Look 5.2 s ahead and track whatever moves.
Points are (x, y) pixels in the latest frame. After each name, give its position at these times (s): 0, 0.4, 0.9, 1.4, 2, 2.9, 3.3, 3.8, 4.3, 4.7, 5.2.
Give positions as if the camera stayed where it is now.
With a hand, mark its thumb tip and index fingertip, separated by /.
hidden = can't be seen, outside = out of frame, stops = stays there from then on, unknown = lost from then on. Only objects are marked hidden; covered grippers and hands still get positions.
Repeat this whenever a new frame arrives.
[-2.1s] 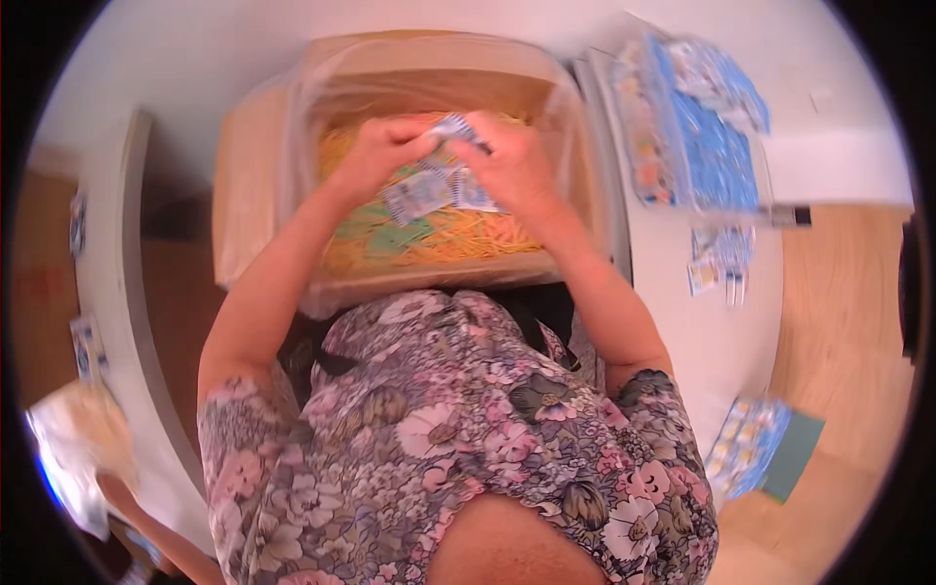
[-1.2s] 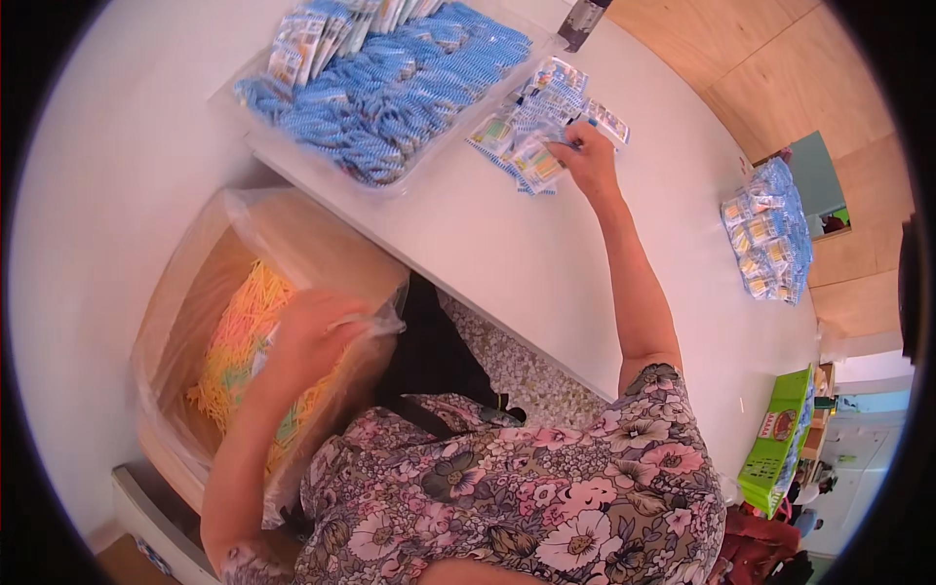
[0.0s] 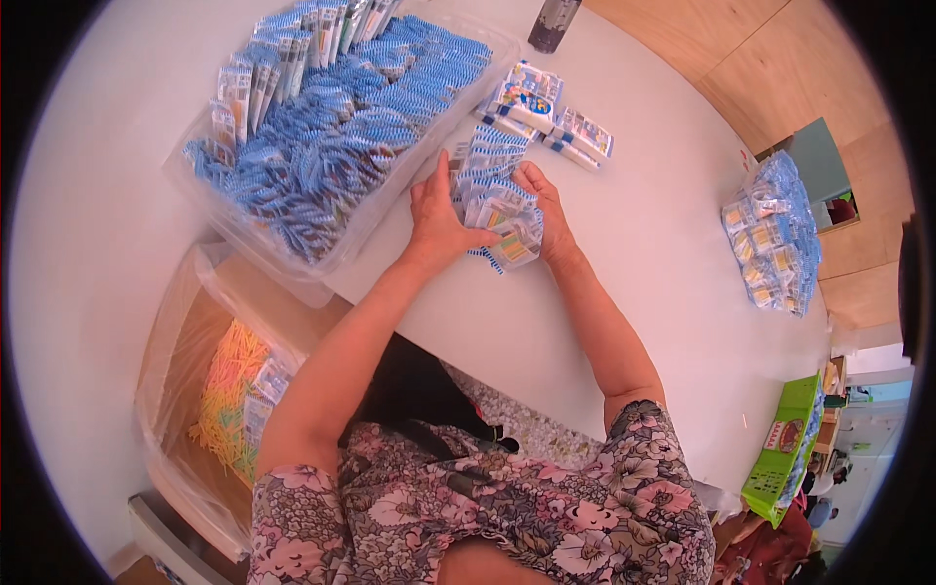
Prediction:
blue-and-white packet of colored sticks: (510, 238) (502, 266) hidden hidden hidden hidden hidden hidden hidden hidden hidden
stack of filled blue-and-white packets: (494, 197) (490, 236) (488, 262) (484, 264) (483, 260) (401, 327) (209, 111) (210, 97) (218, 105) (176, 148) hidden
left hand: (489, 230)/(439, 154) (489, 261)/(464, 200) (490, 301)/(476, 233) (466, 288)/(460, 229) (441, 258)/(438, 218) (446, 362)/(390, 245) (230, 262)/(194, 225) (229, 140)/(224, 108) (240, 151)/(236, 139) (195, 325)/(184, 302) (238, 394)/(229, 378)
right hand: (512, 175)/(503, 169) (537, 193)/(494, 198) (482, 294)/(500, 219) (470, 294)/(487, 231) (475, 277)/(483, 224) (424, 348)/(408, 265) (208, 117)/(225, 89) (230, 124)/(263, 80) (251, 134)/(283, 98) (362, 298)/(370, 279) (475, 367)/(474, 316)

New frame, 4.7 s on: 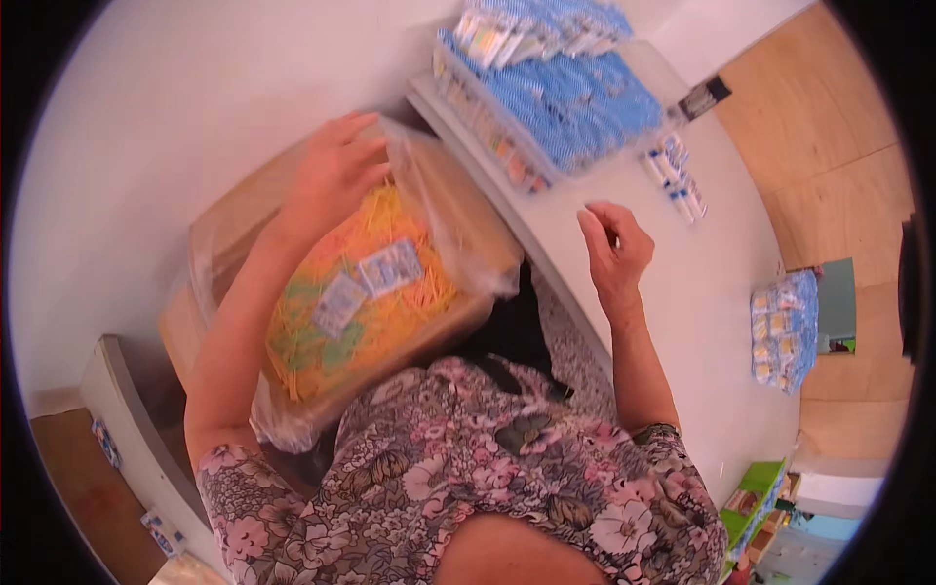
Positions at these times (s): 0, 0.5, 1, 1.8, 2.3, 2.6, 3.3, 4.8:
left hand: (380, 170)/(383, 144) (356, 264)/(356, 244) (346, 265)/(349, 243) (442, 375)/(440, 356) (452, 400)/(452, 387) (463, 397)/(464, 389) (450, 381)/(451, 374) (454, 337)/(457, 316)
right hand: (579, 219)/(589, 210) (570, 327)/(597, 282) (558, 321)/(595, 275) (570, 314)/(585, 273) (581, 320)/(597, 279) (579, 318)/(596, 278) (579, 311)/(594, 274) (579, 308)/(594, 270)

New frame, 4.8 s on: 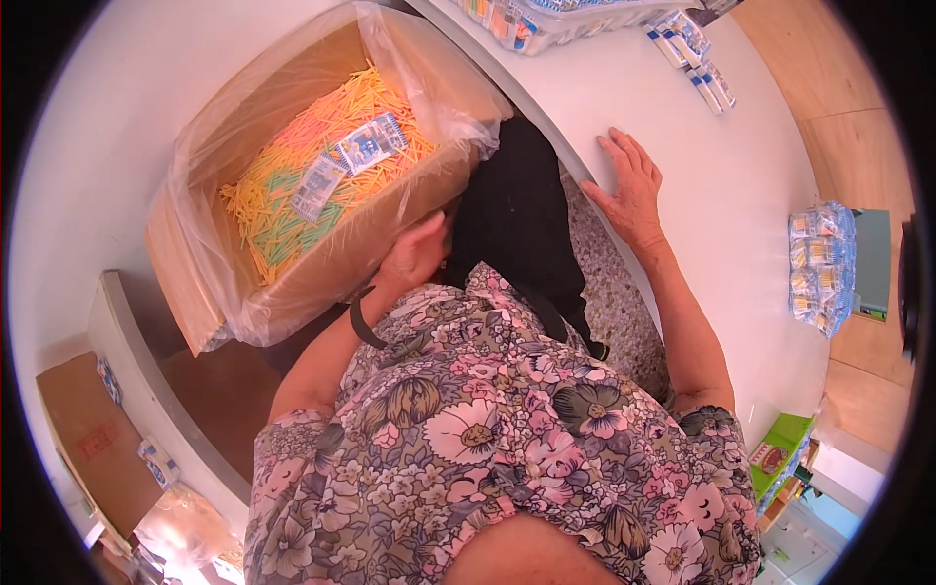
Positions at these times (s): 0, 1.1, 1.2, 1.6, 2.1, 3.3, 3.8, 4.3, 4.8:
blue-and-white packet: (317, 186) (317, 186) (317, 186) (324, 178) (302, 141) (218, 137) (217, 143) (303, 151) (319, 164)
bunch of green sticks: hidden hidden hidden hidden hidden (305, 199) (311, 133) (281, 121) (290, 129)
left hand: (443, 214)/(452, 196) (367, 223)/(399, 229) (328, 195)/(333, 192) (324, 188)/(308, 179) (306, 152)/(315, 141) (217, 140)/(228, 133) (212, 147)/(222, 137) (296, 160)/(306, 153) (310, 164)/(317, 161)
right hand: (590, 184)/(605, 138) (595, 190)/(607, 143) (598, 189)/(610, 144) (599, 183)/(609, 142) (313, 135)/(314, 119) (305, 200)/(320, 191) (286, 123)/(287, 133) (265, 126)/(267, 137) (267, 149)/(289, 132)

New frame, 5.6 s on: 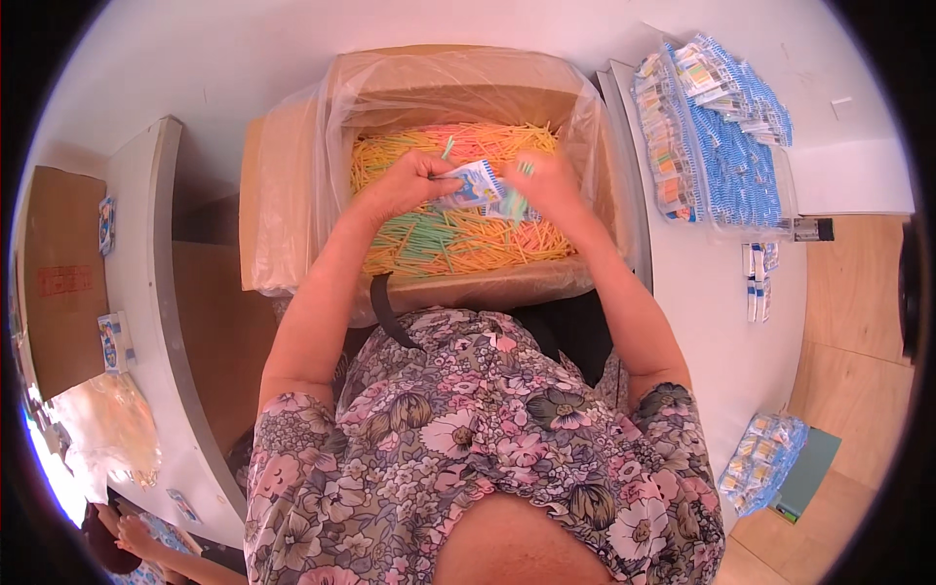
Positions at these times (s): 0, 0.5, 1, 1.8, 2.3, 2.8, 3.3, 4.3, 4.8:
blue-and-white packet: (471, 184) (468, 167) (477, 202) (466, 145) (477, 186) (477, 177) (484, 181) (468, 161) (612, 197)
bunch of green sticks: (519, 187) (536, 195) (531, 218) (506, 222) (527, 218) (545, 191) (507, 159) (478, 160) hidden
left hand: (459, 188)/(466, 186) (459, 179)/(467, 176) (472, 205)/(479, 203) (453, 139)/(468, 136) (476, 180)/(489, 177) (468, 173)/(472, 174) (472, 182)/(479, 176) (455, 167)/(465, 171) (549, 182)/(556, 179)
right hand: (515, 161)/(521, 176) (531, 155)/(529, 171) (506, 196)/(520, 201) (489, 187)/(484, 188) (496, 201)/(502, 204) (533, 145)/(533, 162) (490, 124)/(512, 144) (469, 181)/(492, 136) (634, 227)/(659, 196)

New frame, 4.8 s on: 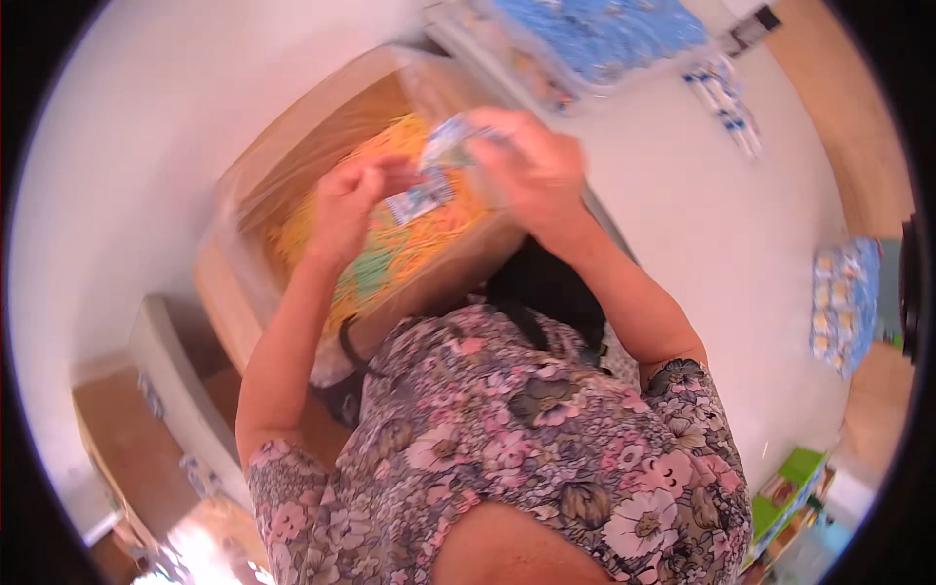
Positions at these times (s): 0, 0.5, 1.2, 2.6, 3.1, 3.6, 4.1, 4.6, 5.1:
blue-and-white packet: (453, 143) (717, 115) (711, 110) stops
blue-and-white packet: (420, 197) (434, 176) (414, 177) (379, 177) (385, 177) (370, 187) (370, 178) (368, 181) (339, 159)
blue-and-white packet: hidden hidden hidden hidden hidden hidden hidden (348, 187) (329, 174)
left hand: (394, 173)/(408, 161) (436, 194)/(426, 157) (411, 175)/(411, 166) (358, 179)/(373, 165) (350, 176)/(369, 165) (295, 168)/(375, 160) (370, 183)/(369, 153) (369, 194)/(364, 162) (323, 143)/(329, 136)
right hand: (476, 159)/(483, 109) (732, 108)/(744, 105) (538, 168)/(532, 147) (414, 140)/(389, 139) (401, 153)/(398, 139) (416, 166)/(395, 171) (418, 206)/(401, 199) (373, 137)/(368, 129) (369, 134)/(371, 116)

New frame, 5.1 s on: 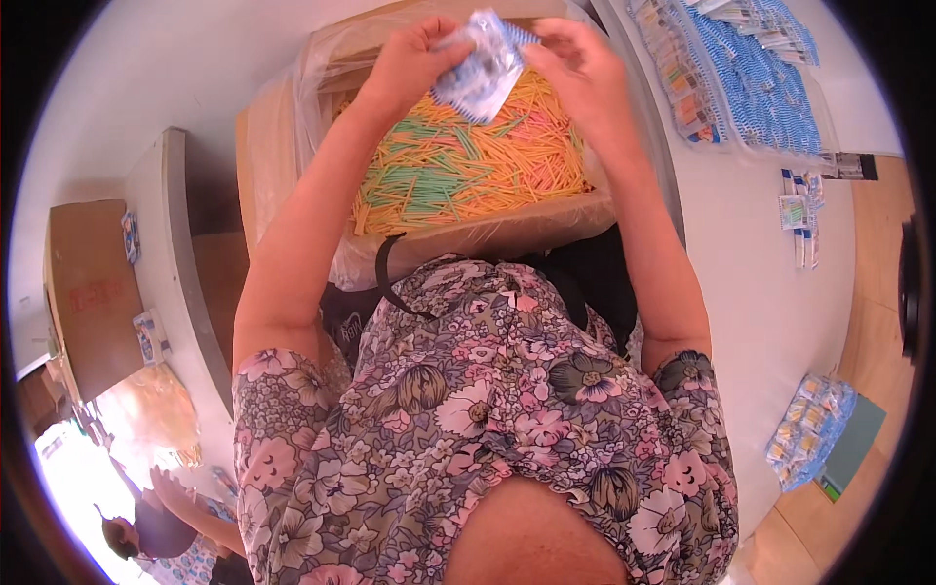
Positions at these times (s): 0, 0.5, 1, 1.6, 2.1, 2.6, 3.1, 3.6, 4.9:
blue-and-white packet: (481, 66) (424, 112) (485, 92) (463, 56) (468, 57) (441, 52) (487, 89) (528, 139) (568, 178)
blue-and-white packet: (486, 73) (418, 125) (386, 112) stops
bunch of yellow sticks: hidden hidden hidden hidden (533, 150) (517, 74) (559, 70) (584, 99) (583, 125)
left hand: (466, 43)/(472, 40) (422, 90)/(421, 83) (471, 92)/(483, 85) (449, 63)/(457, 65) (452, 61)/(461, 68) (427, 55)/(440, 59) (467, 82)/(479, 89) (516, 141)/(526, 148) (551, 173)/(563, 171)
right hand: (529, 60)/(535, 45) (570, 150)/(572, 133) (495, 81)/(505, 81) (520, 164)/(531, 159) (536, 154)/(551, 151) (504, 67)/(502, 74) (547, 32)/(552, 54) (588, 56)/(587, 89) (555, 108)/(543, 105)

